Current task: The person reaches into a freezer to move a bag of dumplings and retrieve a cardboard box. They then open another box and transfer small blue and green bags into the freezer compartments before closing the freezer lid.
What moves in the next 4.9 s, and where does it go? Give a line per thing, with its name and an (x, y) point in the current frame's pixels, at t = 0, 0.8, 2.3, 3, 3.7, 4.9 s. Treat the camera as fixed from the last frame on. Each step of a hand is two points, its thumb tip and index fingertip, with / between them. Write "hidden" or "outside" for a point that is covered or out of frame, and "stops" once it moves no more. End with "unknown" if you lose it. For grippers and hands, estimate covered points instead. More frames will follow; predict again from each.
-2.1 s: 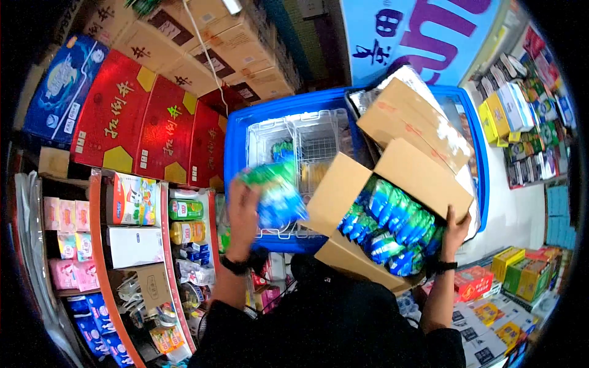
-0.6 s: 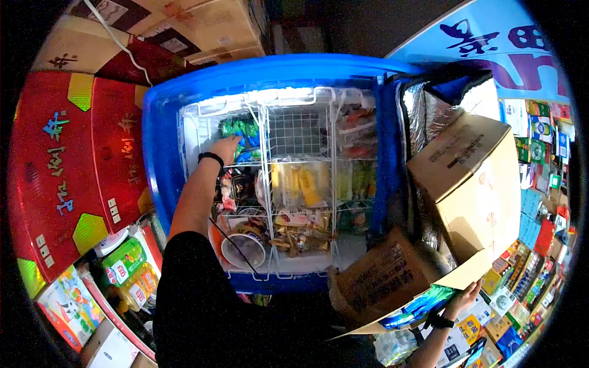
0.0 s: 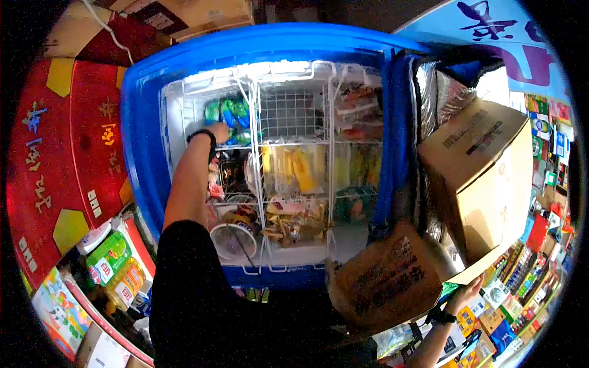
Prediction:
open cardboard box: (405, 287) (411, 281) (437, 313) (437, 316) (411, 280) (408, 283)
bunch of blue and green bags: (228, 120) (249, 166) (249, 166) (249, 166) (249, 166) hidden
bunch of blue and green bags: hidden (440, 321) (430, 282) (432, 303) hidden (230, 114)
left hand: (226, 136)/(225, 135) outside (438, 296)/(453, 280) (433, 316)/(431, 314) unknown
right hand: (480, 277)/(480, 270) (477, 276)/(481, 268) (479, 290)/(483, 277) (480, 293)/(483, 280) (477, 276)/(481, 268) (476, 277)/(479, 268)

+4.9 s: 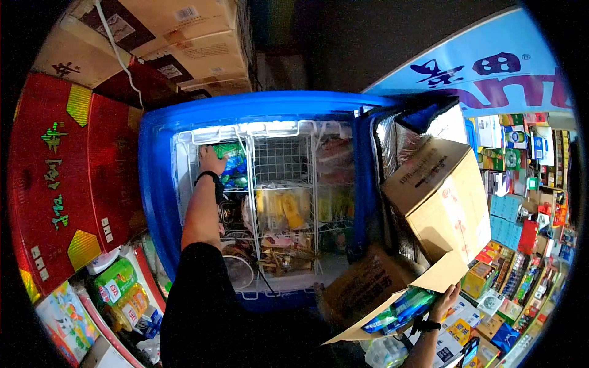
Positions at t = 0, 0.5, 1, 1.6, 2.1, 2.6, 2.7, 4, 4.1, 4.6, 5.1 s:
open cardboard box: (391, 299) (390, 291) (396, 301) (415, 319) (397, 307) (393, 292) (393, 296) (391, 288) (393, 290) stops
bunch of blue and green bags: hidden hidden (405, 285) (405, 285) (414, 287) (407, 314) (402, 317) (410, 288) (410, 288) (412, 296) (417, 294)
left hand: (226, 158)/(211, 148) (221, 174)/(208, 162) (419, 357)/(424, 339) (419, 311)/(432, 294) (421, 316)/(433, 301) (416, 345)/(426, 338) (414, 353)/(418, 340) (416, 308)/(397, 286) (415, 308)/(396, 285) (417, 318)/(406, 293) (422, 307)/(419, 289)

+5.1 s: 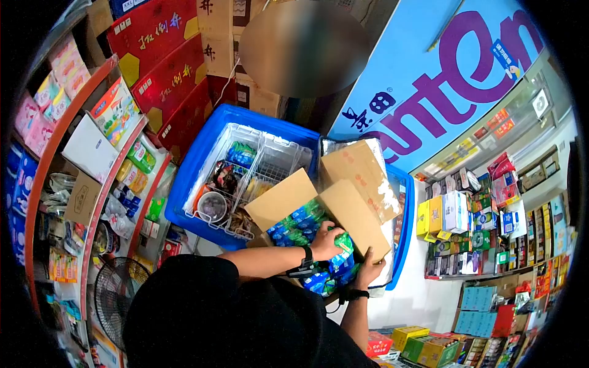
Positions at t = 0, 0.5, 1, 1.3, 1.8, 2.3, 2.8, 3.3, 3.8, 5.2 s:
open cardboard box: (318, 239) (318, 239) (320, 242) (320, 252) (324, 272) (326, 275) (319, 259) (317, 241) (332, 244) (318, 247)
bunch of blue and green bags: (341, 253) (337, 255) (321, 230) (230, 122) (244, 152) stops
bunch of blue and green bags: hidden hidden hidden hidden hidden hidden hidden (317, 248) (328, 258) (233, 122)
left hand: (341, 251)/(338, 232) (335, 257)/(339, 241) (317, 235)/(331, 211) (223, 116)/(227, 109) (249, 149)/(247, 140) (253, 143)/(244, 140) (254, 131)/(255, 132) (316, 257)/(321, 238) (331, 254)/(334, 244) (235, 126)/(234, 117)
right hand: (372, 249)/(380, 254) (373, 247)/(379, 252) (373, 249)/(379, 254) (374, 253)/(383, 256) (380, 263)/(387, 267) (381, 262)/(387, 266) (374, 254)/(379, 255) stops

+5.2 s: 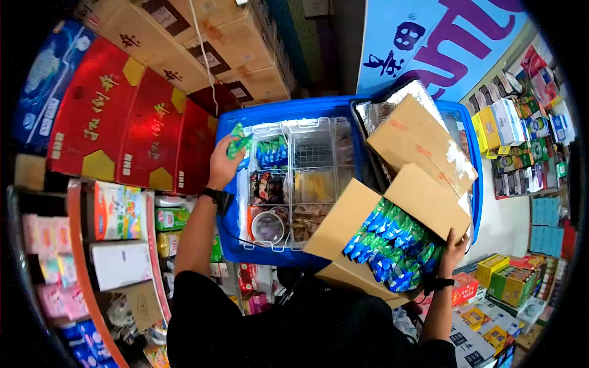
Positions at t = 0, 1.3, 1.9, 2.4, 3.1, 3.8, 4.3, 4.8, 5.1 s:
open cardboard box: (394, 237) (404, 259) (405, 259) (394, 244) (400, 242) (409, 248) (401, 243) stops
bunch of blue and green bags: (239, 147) (272, 164) (273, 166) (278, 158) stops
bunch of blue and green bags: hidden hidden hidden hidden (419, 279) (415, 279) (408, 270) (411, 270) (391, 258)
left hand: (243, 150)/(237, 140) (257, 166)/(263, 163) (279, 168)/(276, 160) (279, 162)/(276, 156) (418, 288)/(416, 256) (411, 286)/(412, 264) (412, 287)/(413, 262) (410, 279)/(405, 252) (393, 263)/(385, 237)

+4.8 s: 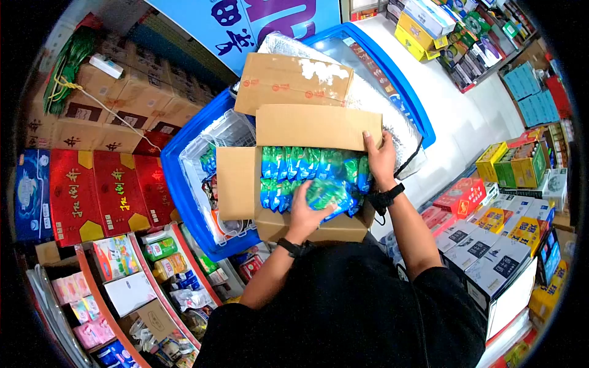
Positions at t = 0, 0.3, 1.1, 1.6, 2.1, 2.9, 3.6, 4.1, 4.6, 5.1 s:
open cardboard box: (308, 175) (306, 174) (316, 175) (343, 189) (343, 188) (308, 175) (313, 174) (314, 174) (315, 175) (316, 178)
bunch of blue and green bags: (329, 197) (290, 193) (169, 167) (200, 159) (201, 158) (203, 162) stops
left hand: (334, 206)/(312, 182) (293, 197)/(278, 177) (169, 169)/(163, 163) (203, 158)/(187, 159) (206, 156)/(192, 156) (187, 205)/(193, 198) (309, 167)/(291, 145) (315, 171)/(299, 153) (305, 175)/(295, 153) (304, 184)/(295, 169)
right hand: (366, 134)/(378, 132) (366, 133)/(377, 132) (373, 134)/(377, 134) (386, 137)/(388, 140) (379, 134)/(382, 141) (367, 133)/(375, 144) (367, 135)/(376, 142) stops

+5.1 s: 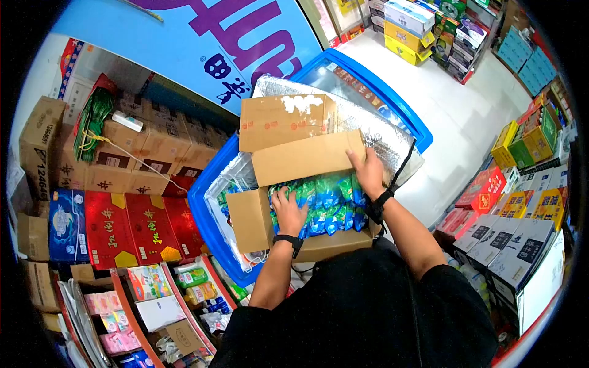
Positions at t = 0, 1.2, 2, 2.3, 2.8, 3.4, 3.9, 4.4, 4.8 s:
open cardboard box: (311, 198) (304, 199) (319, 201) (333, 206) (348, 214) (324, 205) (307, 195) stops
bunch of blue and green bags: (290, 195) (281, 202) (221, 177) (251, 175) (264, 175) (250, 179) (250, 179) (250, 179) hidden
left hand: (305, 205)/(294, 193) (280, 221)/(278, 216) (211, 184)/(212, 186) (245, 176)/(244, 179) (260, 175)/(256, 175) (209, 204)/(213, 201) (310, 204)/(295, 185) (343, 187)/(329, 175) (345, 186)/(330, 172)
right hand: (350, 153)/(363, 155) (348, 151)/(360, 151) (355, 150)/(362, 158) (359, 149)/(365, 158) (371, 152)/(375, 157) (357, 152)/(364, 157) (350, 151)/(358, 155) stops

